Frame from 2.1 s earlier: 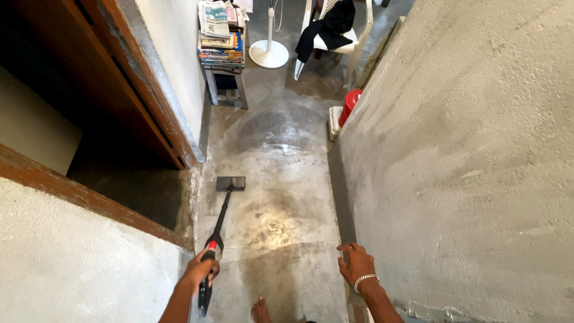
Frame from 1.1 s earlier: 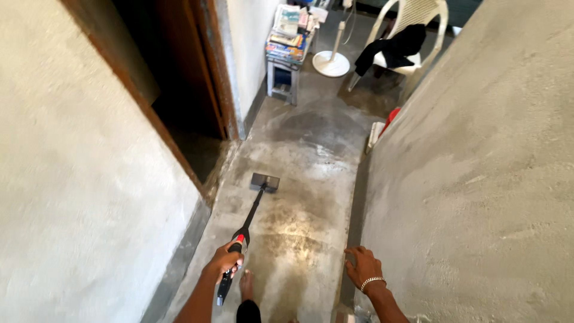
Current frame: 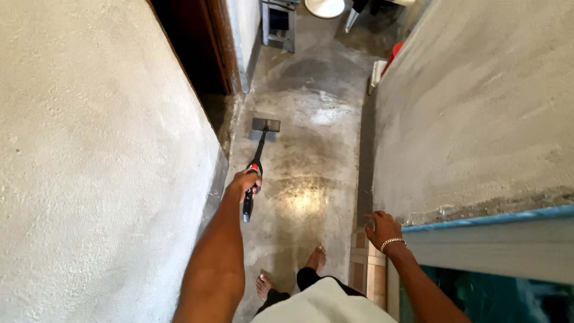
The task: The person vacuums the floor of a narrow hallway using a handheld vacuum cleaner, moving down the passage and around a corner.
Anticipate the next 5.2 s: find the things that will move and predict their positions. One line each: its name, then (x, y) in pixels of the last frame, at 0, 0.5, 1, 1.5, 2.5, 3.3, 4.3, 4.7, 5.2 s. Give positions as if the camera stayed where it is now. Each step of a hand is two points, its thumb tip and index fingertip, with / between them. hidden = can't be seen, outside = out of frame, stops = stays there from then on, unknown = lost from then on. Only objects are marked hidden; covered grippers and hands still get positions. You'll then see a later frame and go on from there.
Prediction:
black and red stick vacuum cleaner: (257, 161) (247, 203) (262, 161) (256, 202) (268, 191) (269, 169) (261, 142) (257, 137) (274, 76)
left hand: (259, 183)/(259, 178) (246, 230)/(248, 216) (263, 184)/(263, 180) (255, 228)/(255, 221) (267, 218)/(266, 204) (272, 193)/(271, 185) (259, 165)/(259, 154) (252, 160)/(254, 148) (273, 95)/(274, 90)
right hand: (368, 228)/(368, 215) (356, 254)/(358, 244) (372, 243)/(374, 232) (378, 228)/(379, 218) (372, 225)/(373, 216) (375, 212)/(376, 205) (367, 180)/(368, 174) (355, 162)/(357, 158) (359, 141)/(361, 138)

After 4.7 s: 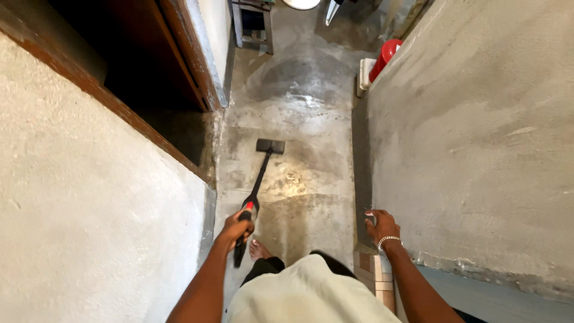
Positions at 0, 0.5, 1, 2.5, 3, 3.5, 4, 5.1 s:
black and red stick vacuum cleaner: (253, 196) (265, 123) (275, 121) (257, 145) (270, 194) (313, 197) (333, 242) (287, 205)
left hand: (251, 228)/(250, 209) (266, 148)/(266, 137) (275, 149)/(270, 135) (256, 166)/(254, 160) (264, 225)/(264, 207) (312, 220)/(311, 214) (332, 269)/(329, 259) (266, 230)/(277, 214)
right hand: (367, 221)/(368, 213) (368, 192)/(369, 186) (381, 166)/(381, 161) (382, 220)/(384, 212) (391, 262)/(394, 254) (407, 281)/(411, 273) outside/(401, 320) (385, 257)/(390, 247)

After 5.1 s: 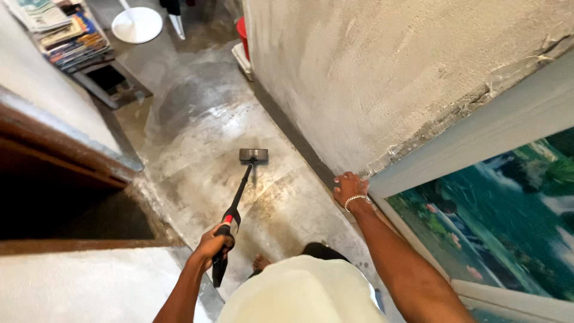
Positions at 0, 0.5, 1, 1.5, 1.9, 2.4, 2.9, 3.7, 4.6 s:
black and red stick vacuum cleaner: (232, 211) (238, 171) (226, 162) (216, 134) (197, 118) (182, 127) (201, 134) (216, 153) (225, 161)
left hand: (229, 244)/(231, 224) (234, 197)/(238, 187) (214, 189)/(221, 174) (198, 153)/(206, 144) (183, 138)/(191, 133) (149, 132)/(168, 126) (176, 145)/(190, 137) (193, 161)/(207, 156) (198, 168)/(215, 159)
right hand: (337, 191)/(337, 181) (343, 181)/(346, 168) (317, 155)/(322, 145) (320, 157)/(325, 147) (307, 159)/(315, 150) (293, 180)/(303, 173) (305, 252)/(320, 244) (305, 271)/(318, 266) (300, 273)/(314, 267)

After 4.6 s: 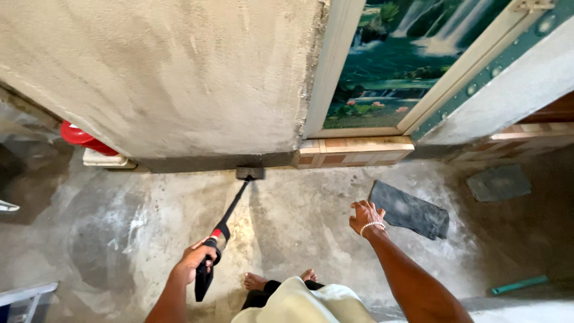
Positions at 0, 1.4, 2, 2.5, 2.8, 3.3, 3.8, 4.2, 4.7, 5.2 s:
black and red stick vacuum cleaner: (222, 227) (312, 218) (358, 252) (364, 260) (388, 250) (374, 268) (421, 269) (403, 283) (445, 298) (430, 307)
left hand: (214, 255)/(212, 236) (323, 246)/(309, 230) (381, 262)/(369, 257) (383, 247)/(370, 255) (416, 243)/(395, 251) (394, 252)/(379, 258) (449, 258)/(426, 267) (430, 273)/(407, 280) (476, 293)/(453, 295) (463, 304)/(434, 308)
right hand: (352, 219)/(353, 206) (363, 156)/(357, 150) (382, 163)/(373, 157) (380, 150)/(367, 147) (373, 144)/(362, 143) (370, 143)/(360, 143) (389, 150)/(378, 149) (386, 154)/(374, 152) (401, 158)/(390, 157) (402, 167)/(389, 166)

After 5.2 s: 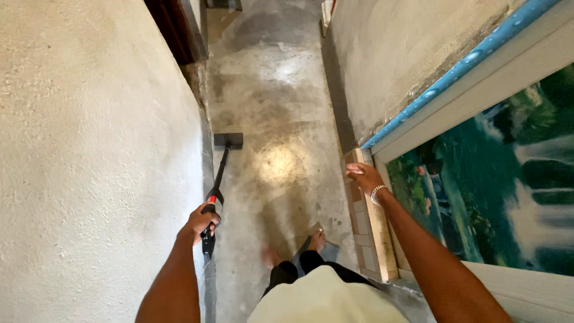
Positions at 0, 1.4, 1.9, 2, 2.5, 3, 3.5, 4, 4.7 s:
black and red stick vacuum cleaner: (215, 192) (216, 193) (233, 184) (240, 184) (283, 144) (312, 138) (319, 129) (309, 126) (319, 120)
left hand: (217, 222)/(214, 203) (218, 219)/(218, 209) (239, 206)/(238, 198) (246, 206)/(245, 198) (287, 161)/(285, 158) (321, 157)/(319, 149) (327, 148)/(325, 142) (319, 136)/(319, 142) (268, 94)/(266, 87)
right hand: (348, 174)/(348, 167) (355, 182)/(354, 180) (345, 186)/(346, 182) (345, 189)/(344, 183) (361, 183)/(360, 179) (372, 174)/(369, 172) (358, 151)/(356, 146) (322, 129)/(319, 140) (322, 127)/(323, 135)

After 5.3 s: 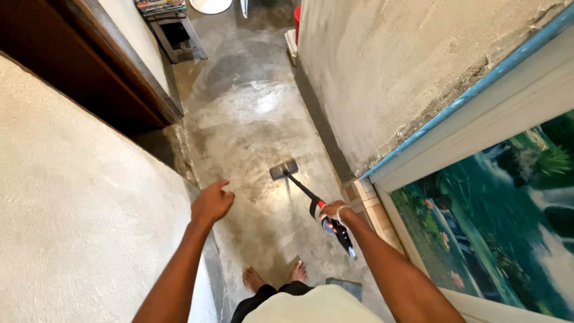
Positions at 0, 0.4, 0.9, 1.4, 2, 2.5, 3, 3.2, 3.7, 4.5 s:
black and red stick vacuum cleaner: (317, 202) (325, 214) (332, 202) (352, 223) (343, 229) (323, 202) (325, 206) (316, 197) (330, 223) (343, 218)
left hand: (231, 194)/(228, 182) (222, 197)/(216, 181) (217, 212)/(211, 210) (221, 211)/(215, 209) (201, 220)/(196, 217) (197, 202)/(195, 199) (198, 189)/(196, 184) (198, 198)/(195, 192) (190, 219)/(188, 214) (191, 228)/(189, 222)
right hand: (320, 215)/(323, 218) (331, 234)/(330, 230) (337, 221)/(337, 217) (360, 250)/(359, 233) (349, 252)/(349, 247) (327, 222)/(329, 217) (335, 230)/(335, 216) (322, 216)/(322, 212) (339, 247)/(339, 232) (351, 242)/(355, 226)

